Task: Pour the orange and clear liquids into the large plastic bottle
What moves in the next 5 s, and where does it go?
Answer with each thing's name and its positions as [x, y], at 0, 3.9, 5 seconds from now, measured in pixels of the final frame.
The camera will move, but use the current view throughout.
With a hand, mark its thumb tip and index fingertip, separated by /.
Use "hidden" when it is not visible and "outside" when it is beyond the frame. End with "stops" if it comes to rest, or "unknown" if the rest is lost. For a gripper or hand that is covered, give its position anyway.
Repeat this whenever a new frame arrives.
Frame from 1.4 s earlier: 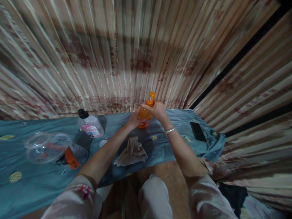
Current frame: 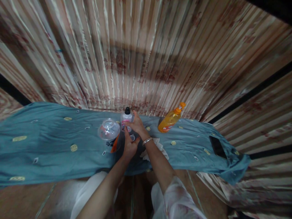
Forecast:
small clear bottle with pink label: [127, 122] [142, 138] [142, 138]
black bottle cap: [128, 111] [150, 127] [149, 127]
left hand: [138, 137]/[126, 123] [147, 146]/[138, 132] [147, 147]/[138, 132]
right hand: [119, 122]/[129, 110] [144, 130]/[147, 124] [143, 129]/[147, 124]

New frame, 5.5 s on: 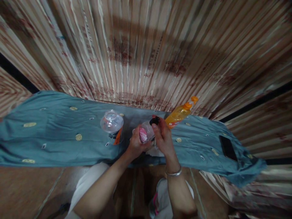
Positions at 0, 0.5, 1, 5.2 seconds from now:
large clear bottle with orange and black label: [112, 125] [112, 125] [112, 125] [178, 144]
right hand: [151, 123]/[150, 118] [150, 123]/[152, 117] [148, 124]/[153, 117] [169, 147]/[172, 143]

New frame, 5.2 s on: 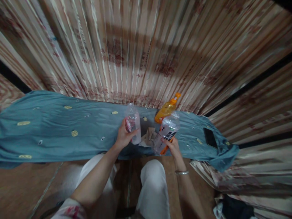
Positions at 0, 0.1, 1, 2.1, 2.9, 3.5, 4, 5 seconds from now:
small clear bottle with pink label: hidden hidden [119, 117] [139, 124] [142, 129] [145, 129] [146, 129] [148, 129]
large clear bottle with orange and black label: [166, 134] [163, 135] [140, 134] [170, 138] [166, 135] [170, 133] [172, 133] [174, 133]
right hand: [159, 138]/[161, 136] [156, 138]/[159, 136] [134, 139]/[135, 133] [159, 148]/[166, 143] [162, 146]/[167, 136] [169, 143]/[173, 131] [173, 143]/[177, 130] [177, 144]/[178, 135]

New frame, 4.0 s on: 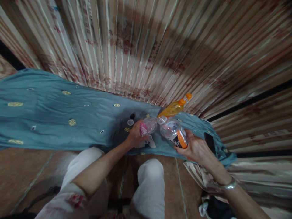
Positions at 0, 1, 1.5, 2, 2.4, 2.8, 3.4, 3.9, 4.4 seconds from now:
large clear bottle with orange and black label: [175, 134] [178, 135] [179, 134] [180, 133] [180, 133] [181, 134] stops
right hand: [175, 144]/[180, 132] [179, 147]/[181, 137] [179, 147]/[183, 135] [180, 146]/[184, 134] [180, 144]/[185, 134] [182, 143]/[186, 132] [184, 143]/[188, 135] stops

